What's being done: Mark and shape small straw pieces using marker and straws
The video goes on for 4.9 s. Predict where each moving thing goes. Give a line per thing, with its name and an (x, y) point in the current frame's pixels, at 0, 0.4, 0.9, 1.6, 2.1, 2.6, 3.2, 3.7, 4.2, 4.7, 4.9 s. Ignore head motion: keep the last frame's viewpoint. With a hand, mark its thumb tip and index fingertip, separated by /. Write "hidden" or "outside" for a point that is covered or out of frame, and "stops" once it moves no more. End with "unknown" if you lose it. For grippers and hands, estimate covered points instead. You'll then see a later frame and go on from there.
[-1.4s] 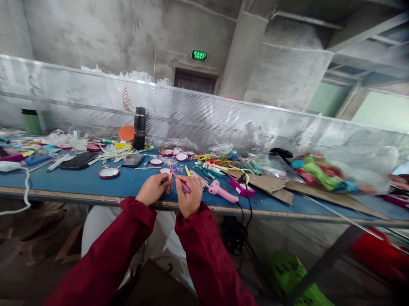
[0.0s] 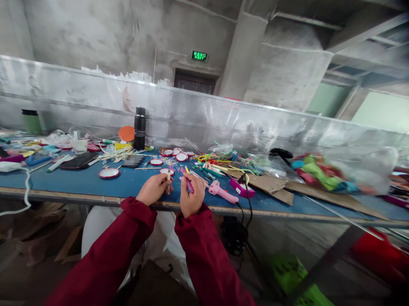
pink marker: (188, 182) (188, 182) (183, 182) stops
right hand: (184, 179)/(182, 175) (184, 178)/(182, 176) (182, 180)/(183, 172) (179, 182)/(177, 182) stops

